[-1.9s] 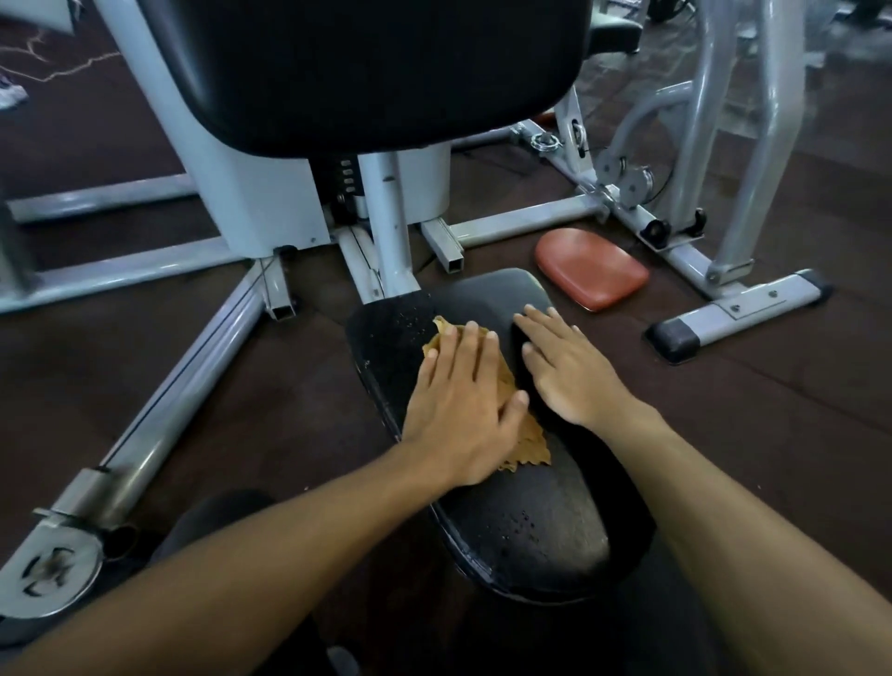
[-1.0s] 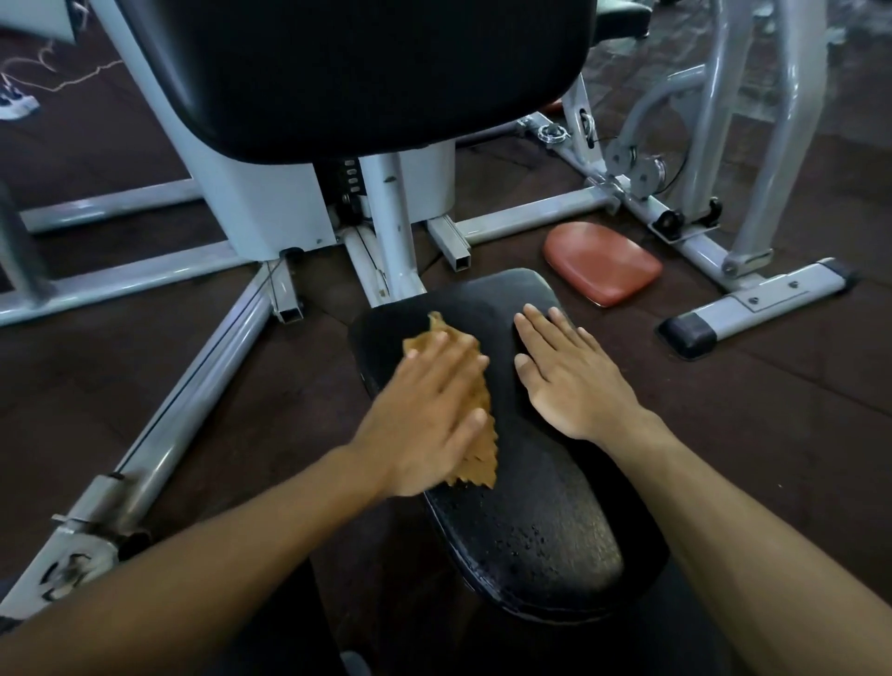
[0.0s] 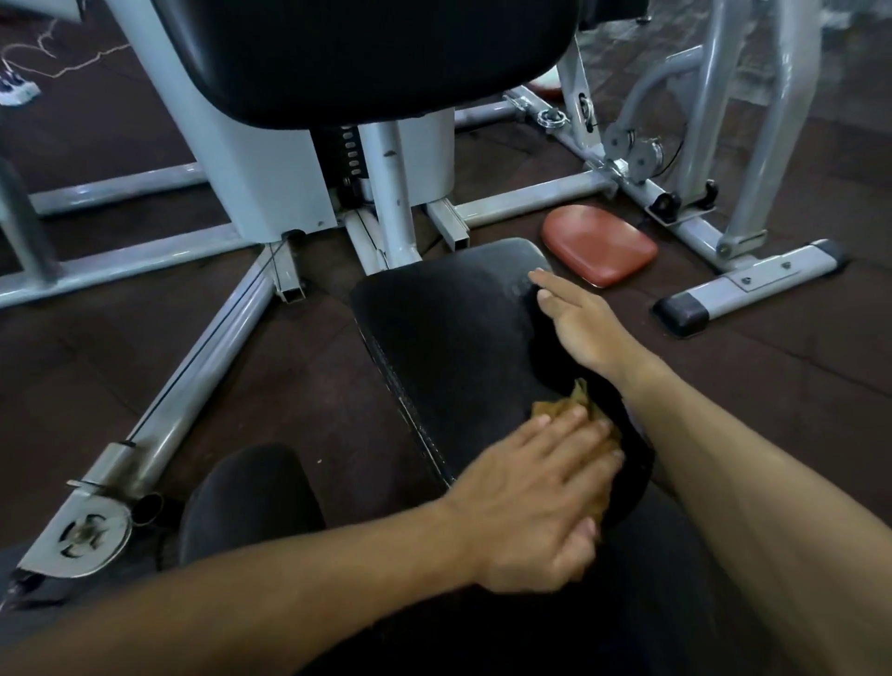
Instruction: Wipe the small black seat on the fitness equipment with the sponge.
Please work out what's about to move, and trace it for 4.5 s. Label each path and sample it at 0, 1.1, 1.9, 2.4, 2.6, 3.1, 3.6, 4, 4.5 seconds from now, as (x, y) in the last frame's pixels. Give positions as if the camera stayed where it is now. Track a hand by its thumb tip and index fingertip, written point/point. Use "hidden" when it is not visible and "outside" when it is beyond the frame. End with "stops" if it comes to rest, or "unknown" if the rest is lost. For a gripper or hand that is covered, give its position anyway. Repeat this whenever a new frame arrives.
yellow-brown sponge cloth: (574, 439) (591, 388) (470, 396) (578, 346) (540, 397) (564, 420) (503, 411) (601, 387) (498, 358)
left hand: (584, 512)/(606, 439) (459, 307)/(450, 267) (450, 303)/(450, 266) stops
right hand: (538, 296)/(525, 277) (576, 408)/(582, 348) (452, 407)/(449, 352) (575, 344)/(572, 316) (531, 412)/(525, 373) (559, 426)/(552, 388) (486, 434)/(484, 385) (591, 375)/(584, 338) (487, 360)/(485, 327)

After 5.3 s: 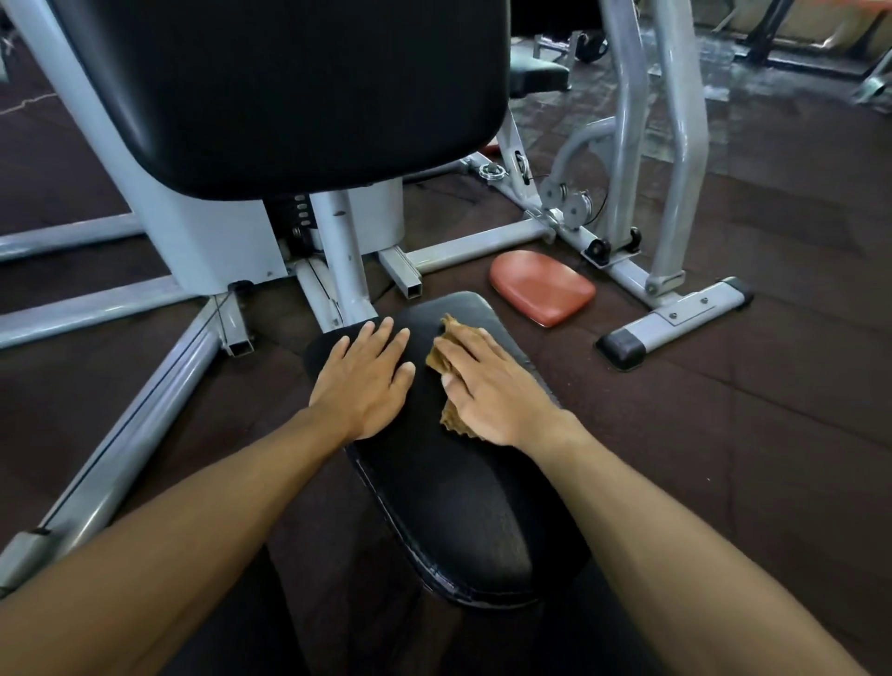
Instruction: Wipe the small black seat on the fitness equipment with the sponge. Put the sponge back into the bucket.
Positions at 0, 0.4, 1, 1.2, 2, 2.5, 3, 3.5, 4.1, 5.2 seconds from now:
yellow-brown sponge cloth: (453, 375) (457, 373) (451, 368) (450, 366) (468, 261) hidden hidden hidden hidden hidden
left hand: (407, 359)/(404, 323) (431, 367)/(427, 327) (433, 368)/(427, 327) (429, 368)/(425, 328) (314, 155)/(318, 150) unknown
right hand: (449, 372)/(443, 338) (442, 366)/(446, 323) (444, 361)/(437, 336) (445, 359)/(437, 333) (473, 237)/(467, 225) unknown

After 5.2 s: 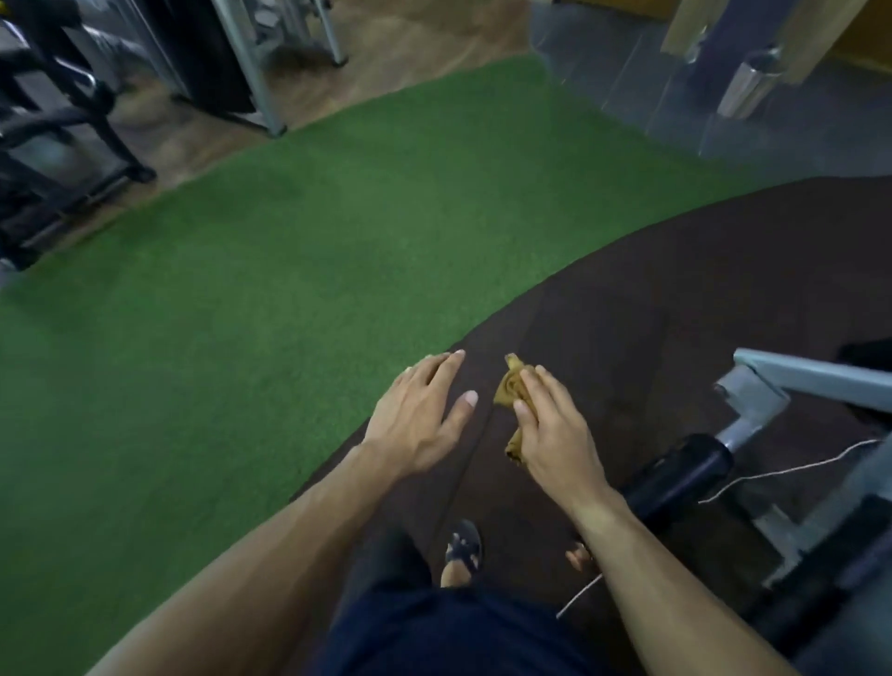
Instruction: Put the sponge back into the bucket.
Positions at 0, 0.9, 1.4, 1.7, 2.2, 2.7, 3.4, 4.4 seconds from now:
yellow-brown sponge cloth: (516, 400) (607, 98) (685, 23) outside outside outside outside (766, 75)
left hand: (471, 394)/(456, 351) (590, 69)/(589, 59) (665, 5)/outside outside outside outside outside (760, 76)/(757, 73)
right hand: (523, 404)/(524, 372) (613, 91)/(620, 87) (690, 19)/(694, 16) outside outside outside outside (764, 75)/(766, 75)

